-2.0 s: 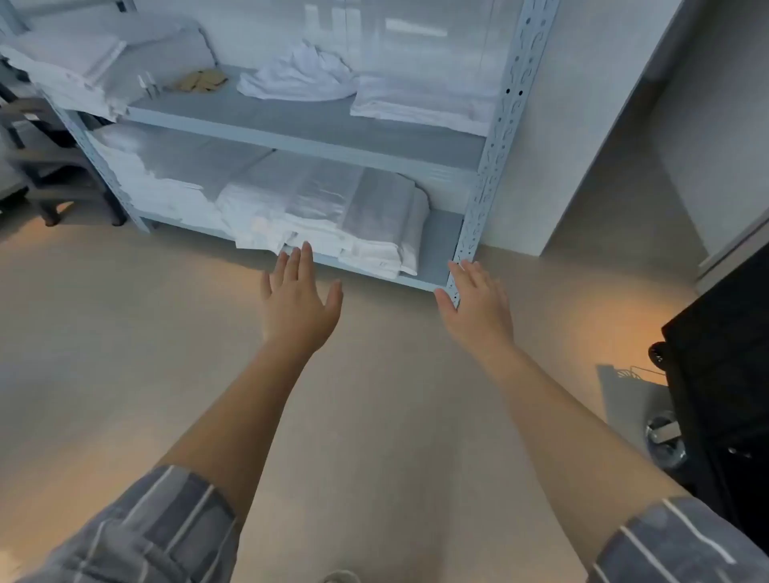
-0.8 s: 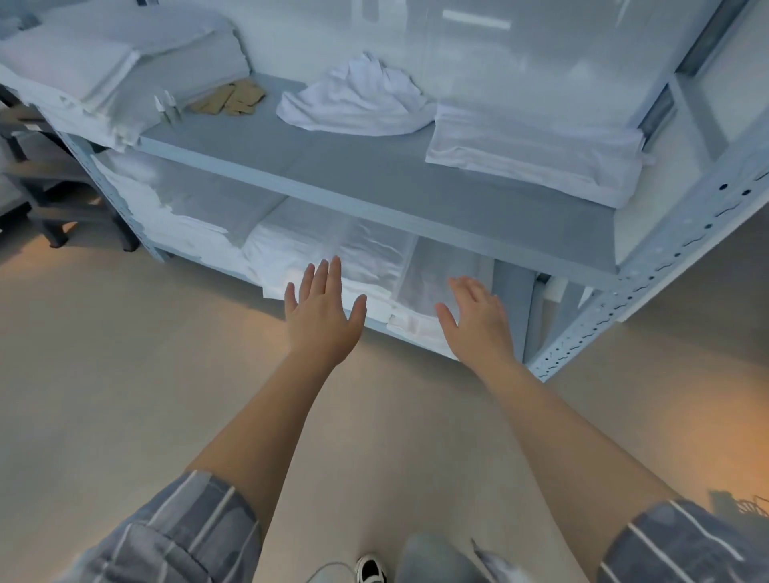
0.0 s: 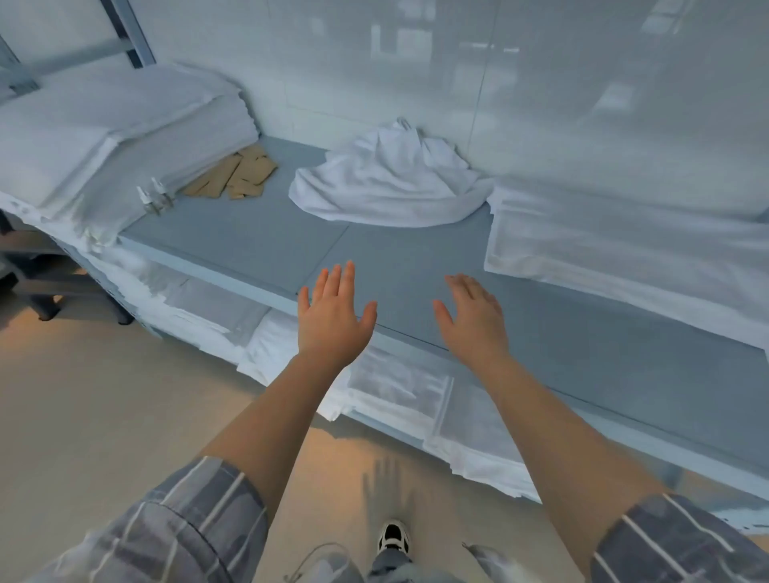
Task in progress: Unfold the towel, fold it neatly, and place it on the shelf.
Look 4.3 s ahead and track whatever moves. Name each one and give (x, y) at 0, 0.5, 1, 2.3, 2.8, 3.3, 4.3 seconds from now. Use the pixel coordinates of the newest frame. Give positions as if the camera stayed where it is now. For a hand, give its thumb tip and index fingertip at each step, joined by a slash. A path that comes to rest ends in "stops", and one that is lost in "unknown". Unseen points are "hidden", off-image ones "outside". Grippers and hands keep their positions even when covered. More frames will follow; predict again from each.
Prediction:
white towel: (387, 189) (387, 189) (387, 189) (370, 195) (352, 222) (338, 247) (331, 257)
left hand: (370, 299)/(345, 261) (331, 234)/(315, 203) (291, 199)/(286, 170) (332, 229)/(336, 212) (305, 259)/(315, 241) (287, 282)/(295, 266) (363, 239)/(374, 212)
right hand: (439, 301)/(450, 276) (392, 243)/(406, 225) (343, 214)/(363, 202) (359, 234)/(372, 220) (338, 270)/(353, 254) (311, 302)/(327, 284) (379, 234)/(380, 232)

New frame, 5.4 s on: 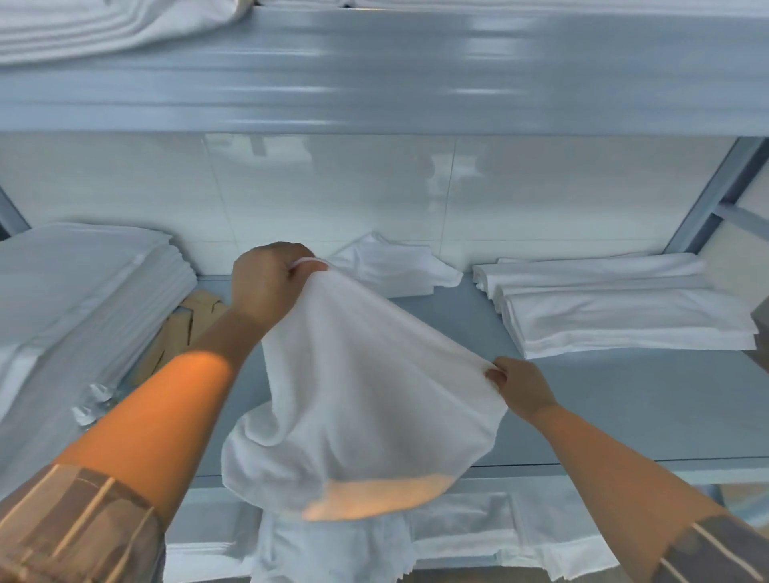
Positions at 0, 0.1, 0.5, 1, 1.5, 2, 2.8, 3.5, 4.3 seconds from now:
white towel: (361, 403) (357, 400) (373, 426) (399, 432) (446, 420) (428, 462) (430, 431) (442, 444) (384, 452)
left hand: (317, 259)/(318, 268) (292, 259)/(296, 270) (338, 288)/(338, 294) (412, 329)/(392, 335) (372, 323)/(363, 330) (431, 311)/(425, 315) (358, 314)/(349, 328) (427, 295)/(434, 300) (360, 293)/(360, 292)
right hand: (492, 372)/(503, 383) (505, 373)/(510, 386) (486, 313)/(482, 313) (446, 315)/(447, 328) (532, 309)/(533, 309) (411, 331)/(408, 327) (492, 299)/(497, 300) (436, 318)/(444, 307) (393, 341)/(409, 354)

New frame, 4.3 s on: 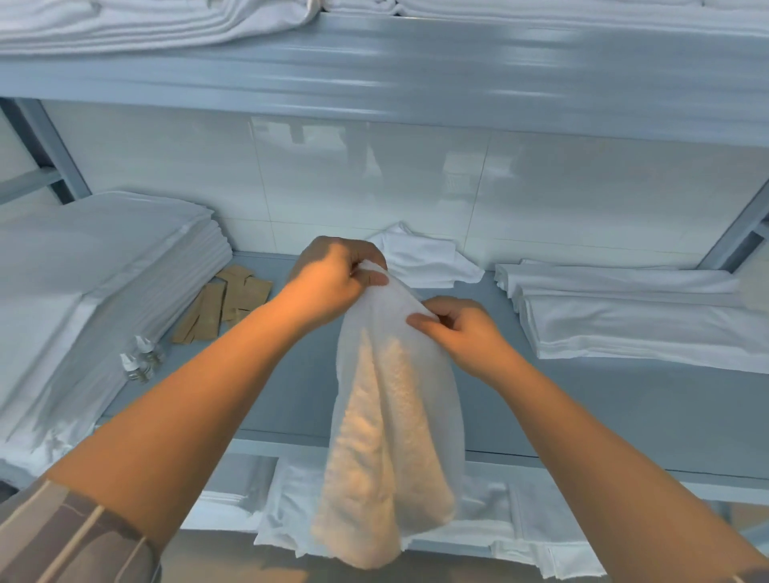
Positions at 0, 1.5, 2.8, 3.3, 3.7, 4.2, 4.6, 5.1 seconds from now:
white towel: (390, 415) (393, 519) (399, 402) (393, 398) (398, 391) (391, 390) (393, 387) (388, 376)
left hand: (382, 271)/(382, 270) (182, 378)/(186, 370) (335, 334)/(325, 306) (384, 340)/(374, 318) (338, 322)/(329, 306) (386, 363)/(382, 340) (346, 352)/(339, 331) (364, 384)/(357, 358)
right hand: (408, 317)/(422, 333) (607, 437)/(612, 441) (463, 346)/(477, 316) (407, 340)/(414, 323) (457, 331)/(467, 318) (392, 359)/(397, 339) (435, 354)/(445, 337) (405, 385)/(415, 363)

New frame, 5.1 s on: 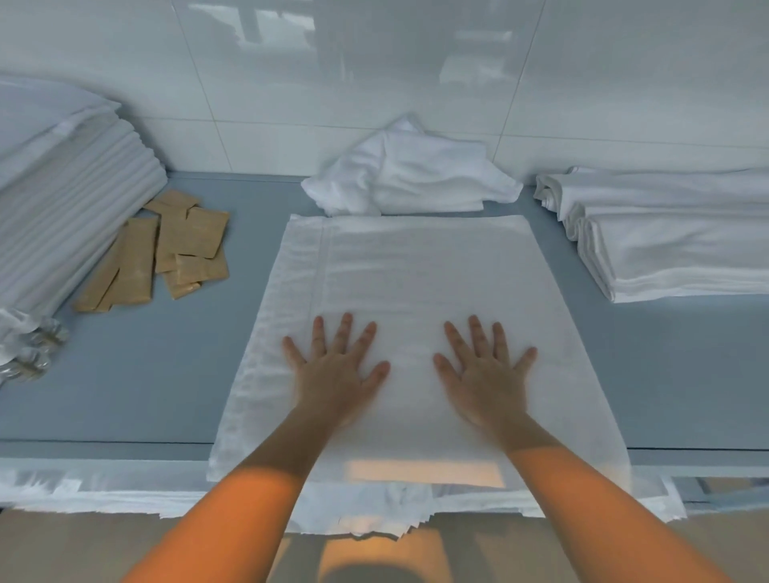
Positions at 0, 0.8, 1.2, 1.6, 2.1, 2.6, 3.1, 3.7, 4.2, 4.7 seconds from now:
white towel: (415, 343) (412, 330) (411, 330) (411, 330) (415, 344) (431, 398) (505, 501) (432, 401) (427, 400) (435, 394)
left hand: (382, 358)/(367, 319) (315, 382)/(307, 347) (377, 437)/(364, 383) (326, 465)/(315, 397) (274, 472)/(303, 435) (218, 479)/(205, 497) (145, 495)/(131, 483) (286, 308)/(269, 318) (281, 310)/(279, 309) (359, 371)/(352, 330)
right hand: (441, 355)/(451, 321) (515, 384)/(523, 350) (466, 426)/(469, 387) (532, 484)/(552, 414) (610, 505)/(579, 461) (729, 526)/(709, 502) outside (578, 316)/(583, 322) (555, 316)/(565, 313) (380, 360)/(375, 328)

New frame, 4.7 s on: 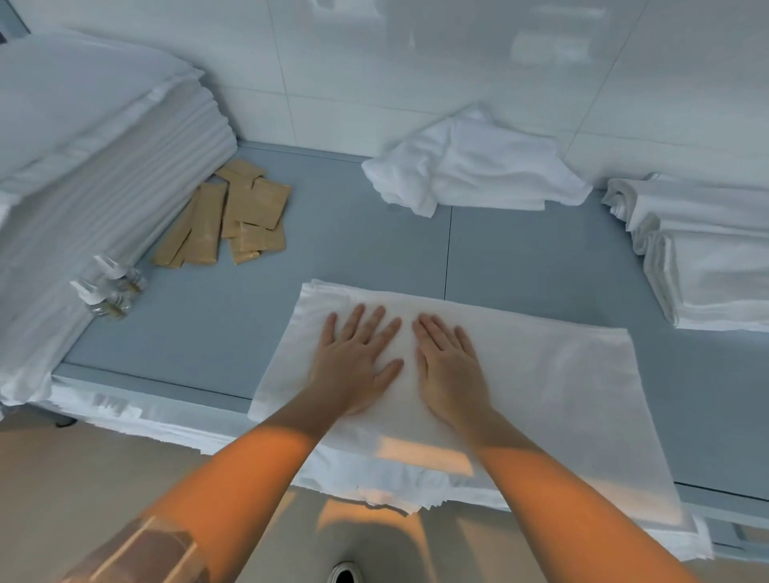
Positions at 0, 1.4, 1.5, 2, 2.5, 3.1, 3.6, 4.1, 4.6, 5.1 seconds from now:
white towel: (469, 391) (447, 374) (459, 377) (473, 366) (485, 364) (493, 351) (502, 348) (508, 349) (510, 352) (510, 358)
left hand: (398, 357)/(395, 316) (369, 359)/(330, 322) (426, 370)/(392, 337) (482, 397)/(430, 340) (477, 336)/(498, 313) (485, 346)/(471, 309) (475, 390)/(461, 347) (434, 515)/(462, 431) (426, 506)/(453, 439) (401, 501)/(442, 463)
right hand: (418, 350)/(417, 317) (416, 306)/(403, 281) (434, 337)/(412, 316) (484, 339)/(478, 300) (494, 381)/(502, 346) (504, 361)/(518, 328) (499, 403)/(512, 364) (537, 538)/(540, 454) (497, 510)/(496, 437) (524, 506)/(510, 456)

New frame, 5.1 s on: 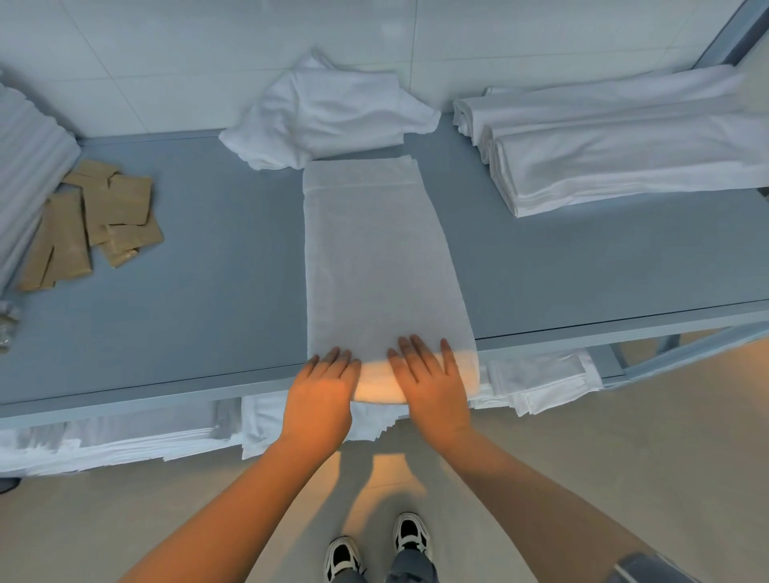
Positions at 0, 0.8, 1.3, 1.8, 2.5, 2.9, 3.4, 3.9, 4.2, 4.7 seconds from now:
white towel: (382, 276) (381, 281) (380, 300) (361, 314) (378, 303) (379, 298) (372, 286) (372, 265) (368, 255) (351, 265)
left hand: (317, 414)/(346, 376) (305, 412)/(348, 362) (309, 361)/(314, 355) (263, 276)/(261, 275) (312, 231)/(309, 236) (324, 241)/(310, 210) (361, 268)/(349, 235) (346, 296)/(345, 275) (370, 311)/(351, 287) (370, 357)/(372, 324)
right hand: (420, 387)/(402, 354) (481, 374)/(442, 337) (481, 344)/(483, 348) (462, 293)/(466, 306) (445, 246)/(444, 250) (440, 243)/(456, 235) (374, 263)/(379, 234) (354, 290)/(356, 265) (370, 285)/(359, 268) (390, 302)/(382, 279)

